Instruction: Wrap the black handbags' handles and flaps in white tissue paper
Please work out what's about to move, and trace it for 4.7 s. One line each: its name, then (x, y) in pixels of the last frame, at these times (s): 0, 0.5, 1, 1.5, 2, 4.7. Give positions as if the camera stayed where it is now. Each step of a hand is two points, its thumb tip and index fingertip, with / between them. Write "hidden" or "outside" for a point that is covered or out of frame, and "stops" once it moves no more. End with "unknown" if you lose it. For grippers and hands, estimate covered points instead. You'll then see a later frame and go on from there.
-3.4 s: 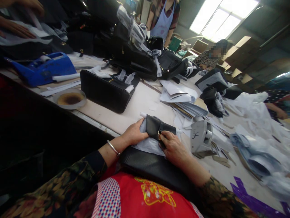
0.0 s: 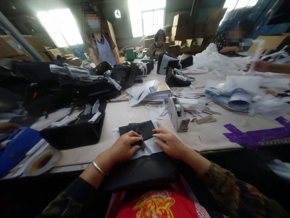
black handbag with gold clasp: (140, 157) (140, 155) (138, 157) (138, 159) (138, 159) (142, 89)
white tissue paper sheet: (146, 149) (139, 146) (137, 148) (136, 153) (135, 151) (139, 89)
left hand: (140, 146)/(145, 142) (118, 126)/(120, 128) (115, 126)/(117, 130) (119, 156)/(112, 146) (143, 189)/(150, 161) (124, 85)/(128, 95)
right hand: (157, 140)/(151, 136) (152, 121)/(151, 121) (155, 121)/(154, 125) (157, 149)/(160, 138) (160, 148)/(160, 141) (157, 82)/(151, 91)

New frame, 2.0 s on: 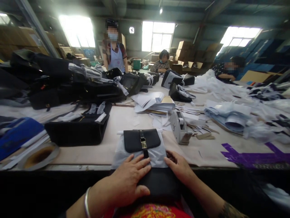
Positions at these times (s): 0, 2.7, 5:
black handbag with gold clasp: (144, 165) (157, 99) (185, 88)
white tissue paper sheet: (140, 157) (153, 99) hidden
left hand: (150, 196)/(157, 168) (141, 93)/(141, 102) unknown
right hand: (164, 157)/(163, 150) (170, 96)/(164, 102) (178, 87)/(178, 87)

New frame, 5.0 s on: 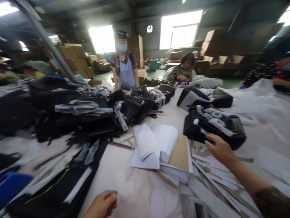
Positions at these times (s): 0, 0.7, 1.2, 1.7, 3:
right hand: (204, 141)/(203, 136) outside outside/(123, 213) outside/(120, 214) unknown

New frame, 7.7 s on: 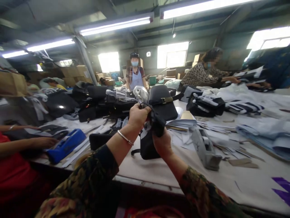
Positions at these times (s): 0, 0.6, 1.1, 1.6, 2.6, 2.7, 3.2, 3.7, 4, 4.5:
black handbag with gold zipper and buckles: (158, 121) (153, 161) (154, 155) (157, 155) (152, 162) (151, 164) (147, 168) (147, 163) (153, 163) (155, 163)
left hand: (154, 105)/(147, 106) (150, 130)/(146, 126) (130, 145)/(134, 145) (137, 162)/(134, 159) (139, 166)/(140, 156) (137, 168)/(139, 156) (138, 157)/(140, 156) (134, 147)/(135, 148) (139, 151)/(137, 154) (138, 152)/(134, 155)
right hand: (153, 131)/(157, 124) (165, 147)/(165, 147) unknown

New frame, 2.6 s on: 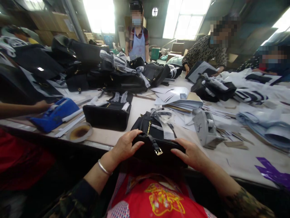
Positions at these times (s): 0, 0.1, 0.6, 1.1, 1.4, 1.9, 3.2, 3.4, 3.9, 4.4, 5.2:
black handbag with gold zipper and buckles: (156, 139) (156, 141) (153, 144) (153, 140) (158, 140) (159, 140) (160, 142) (159, 142) (159, 142) (158, 144) (159, 139)
left hand: (142, 142)/(143, 132) (141, 144)/(142, 132) (144, 133)/(145, 133) (137, 122)/(138, 124) (144, 127)/(140, 131) (142, 128)/(137, 131) (141, 129)/(137, 131) (141, 129)/(136, 131) (141, 129)/(136, 132) (142, 127)/(142, 127) (145, 116)/(143, 126)
right hand: (172, 150)/(170, 142) (173, 151)/(171, 141) (165, 155)/(160, 143) (170, 150)/(166, 143) (193, 148)/(182, 138) (195, 157)/(182, 146) (186, 137)/(183, 140) (184, 134)/(184, 141) (182, 134)/(181, 142) (175, 127)/(172, 127) (142, 110)/(145, 119)

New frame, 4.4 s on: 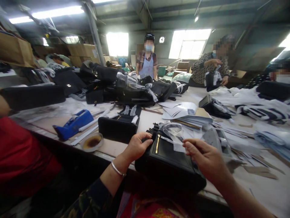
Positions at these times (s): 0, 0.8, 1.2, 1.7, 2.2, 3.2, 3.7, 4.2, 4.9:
black handbag with gold zipper and buckles: (169, 160) (169, 156) (164, 157) (165, 152) (167, 148) (151, 126) (150, 125) (149, 124) (162, 124)
left hand: (152, 141)/(152, 142) (156, 131)/(153, 140) (159, 133)/(157, 139) unknown
right hand: (185, 144)/(183, 144) (153, 125)/(155, 133) (156, 122)/(156, 130) unknown

